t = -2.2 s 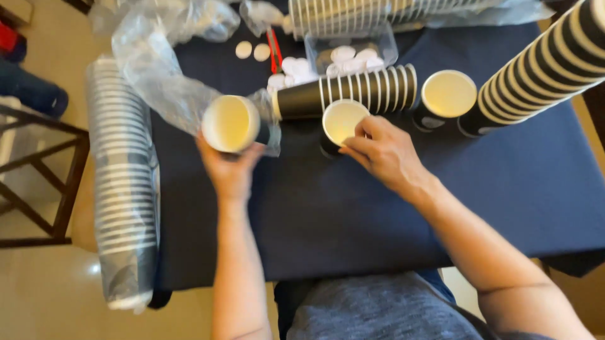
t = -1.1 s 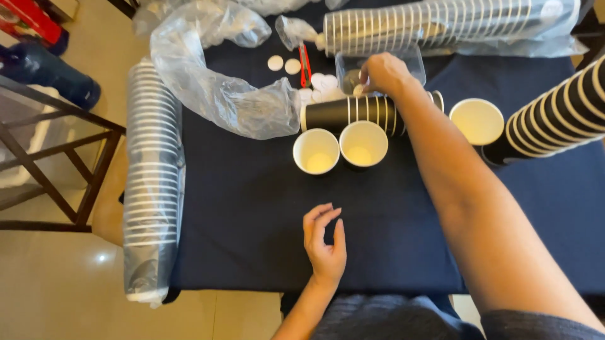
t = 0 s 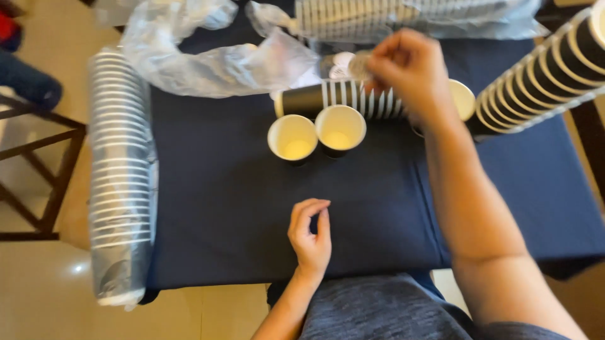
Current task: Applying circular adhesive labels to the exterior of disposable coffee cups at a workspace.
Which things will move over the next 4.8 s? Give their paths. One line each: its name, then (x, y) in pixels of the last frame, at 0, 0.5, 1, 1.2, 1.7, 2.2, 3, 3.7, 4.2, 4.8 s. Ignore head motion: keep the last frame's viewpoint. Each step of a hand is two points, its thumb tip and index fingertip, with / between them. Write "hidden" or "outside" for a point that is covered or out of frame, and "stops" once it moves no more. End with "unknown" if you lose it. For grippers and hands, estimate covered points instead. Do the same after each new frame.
round white logo sticker: (361, 66) (384, 204) (379, 218) (380, 222) (379, 222) (376, 225) (378, 233) stops
left hand: (321, 208)/(327, 205) (378, 214)/(370, 195) (380, 219)/(381, 204) (379, 221)/(375, 202) (380, 223)/(377, 209) (384, 227)/(376, 205) (390, 237)/(384, 216) stops
right hand: (367, 60)/(377, 59) (390, 201)/(392, 200) (386, 214)/(389, 209) (387, 219)/(390, 213) (388, 226)/(390, 203) (389, 229)/(390, 199) (392, 238)/(386, 197) (393, 239)/(390, 205) (393, 239)/(391, 203) (396, 240)/(393, 187)

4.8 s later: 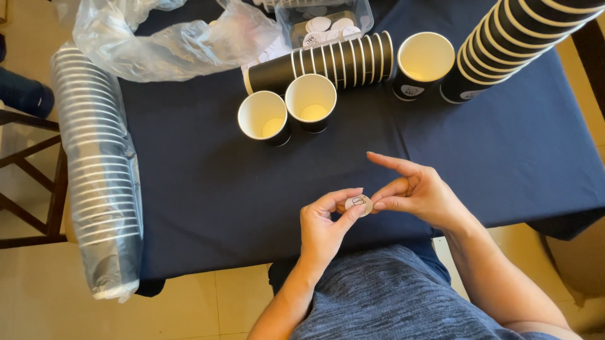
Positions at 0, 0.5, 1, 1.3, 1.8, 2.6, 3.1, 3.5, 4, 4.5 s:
round white logo sticker: (358, 205) (359, 206) (359, 207) (361, 210) (364, 213) (362, 211) (361, 211) (358, 206) (364, 206) (383, 165)
round sticker backing paper: hidden hidden hidden hidden hidden hidden hidden hidden (352, 199) (329, 154)
left hand: (367, 206)/(362, 188) (368, 207)/(362, 190) (369, 207)/(365, 193) (372, 211)/(370, 196) (372, 214)/(371, 201) (370, 215)/(370, 197) (374, 214)/(370, 197) (367, 206)/(361, 196) (351, 192)/(365, 193) (312, 148)/(315, 148)
right hand: (376, 210)/(370, 156) (376, 210)/(370, 154) (375, 212)/(368, 156) (376, 215)/(364, 157) (377, 216)/(362, 165) (374, 208)/(375, 187) (371, 206)/(373, 197) (369, 198)/(365, 200) (370, 196)/(373, 200) (393, 161)/(394, 167)

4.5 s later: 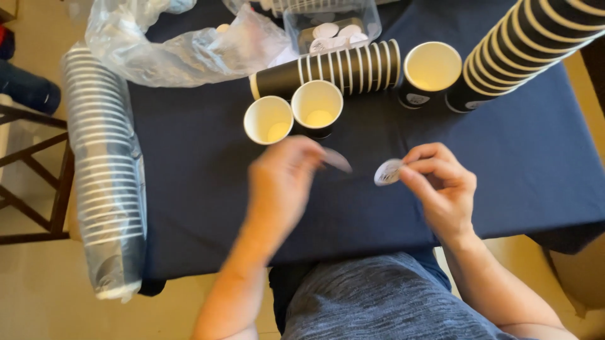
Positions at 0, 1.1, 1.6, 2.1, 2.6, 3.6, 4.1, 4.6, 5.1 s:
black paper cup: (269, 123) (269, 123) (245, 138) (292, 184) (327, 171) (353, 177) stops
round white logo sticker: (389, 172) (390, 171) (383, 184) (394, 191) (394, 191) (370, 190) stops
left hand: (319, 153)/(322, 154) (246, 157)/(216, 106) (276, 151)/(242, 123) (256, 195)/(328, 156) (314, 180)/(332, 146) (342, 183)/(317, 144) (344, 182)/(323, 141) (346, 185)/(324, 143) (363, 190)/(325, 144)
right hand: (399, 168)/(400, 174) (398, 170)/(400, 175) (391, 184)/(394, 188) (405, 191)/(404, 196) (406, 191)/(404, 198) (381, 188)/(383, 191) (378, 184)/(383, 191) stops

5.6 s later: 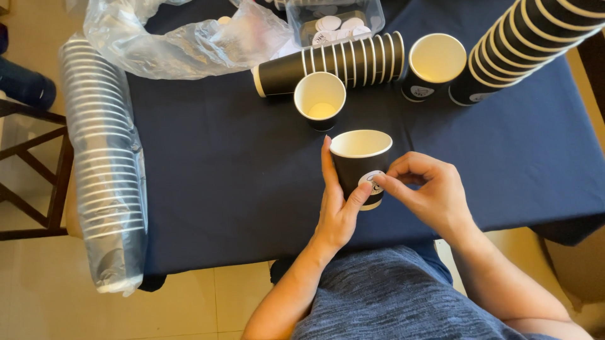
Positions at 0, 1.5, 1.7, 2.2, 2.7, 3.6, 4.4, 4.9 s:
black paper cup: (361, 169) (374, 186) (373, 187) (372, 191) (373, 191) (469, 25) (439, 56) (439, 56)
round white logo sticker: (372, 182) (380, 198) (382, 198) (376, 200) (377, 204) (437, 58) hidden hidden
left hand: (368, 182)/(325, 138) (357, 189)/(341, 151) (353, 189)/(343, 152) (349, 187)/(345, 152) (351, 189)/(345, 154) (327, 180)/(330, 158) (325, 179)/(327, 166) (326, 176)/(330, 165)
right hand: (380, 178)/(387, 182) (372, 193)/(384, 157) (369, 200)/(388, 157) (371, 218)/(373, 148) (391, 193)/(384, 160) (457, 44)/(460, 58) (345, 28)/(337, 26) (337, 40)/(329, 25)

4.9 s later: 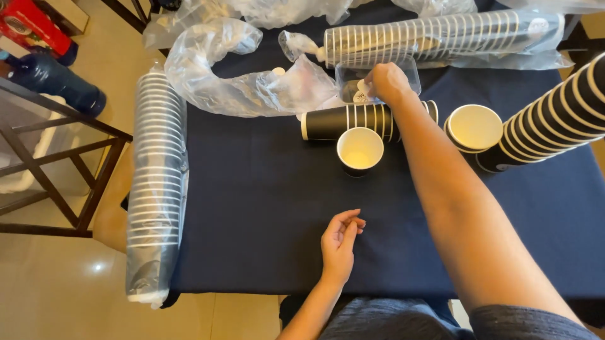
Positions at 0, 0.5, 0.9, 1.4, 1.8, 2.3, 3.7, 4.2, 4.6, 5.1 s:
round white logo sticker: hidden hidden (366, 87) (376, 71) (392, 147) (400, 219) (388, 244) stops
left hand: (353, 223)/(359, 213) (356, 223)/(362, 212) (356, 221)/(361, 211) (353, 223)/(357, 213) (356, 222)/(358, 206) (406, 224)/(403, 202) (400, 248)/(395, 228) (404, 251)/(398, 231) stops
right hand: (372, 97)/(366, 83) (374, 93)/(365, 82) (375, 87)/(367, 87) (390, 65)/(380, 54) (399, 143)/(404, 133) (405, 221)/(414, 202) (405, 252)/(405, 200) (406, 253)/(403, 206) (405, 256)/(403, 210) (406, 256)/(406, 202)

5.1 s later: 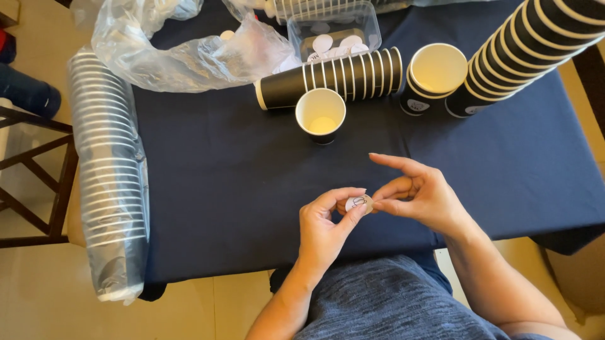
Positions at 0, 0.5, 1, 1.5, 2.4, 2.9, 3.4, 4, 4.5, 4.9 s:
left hand: (370, 205)/(364, 190) (368, 205)/(362, 189) (368, 205)/(364, 190) (370, 206)/(366, 192) (375, 220)/(375, 203) (376, 221)/(376, 202) (376, 214)/(374, 196) (367, 202)/(363, 195) (367, 202)/(365, 195) (362, 192)/(362, 192)
right hand: (376, 211)/(372, 157) (378, 208)/(374, 149) (379, 208)/(375, 147) (378, 211)/(372, 151) (376, 214)/(370, 171) (375, 215)/(375, 188) (372, 204)/(377, 191) (375, 198)/(370, 194) (369, 198)/(372, 200) (370, 194)/(373, 198)

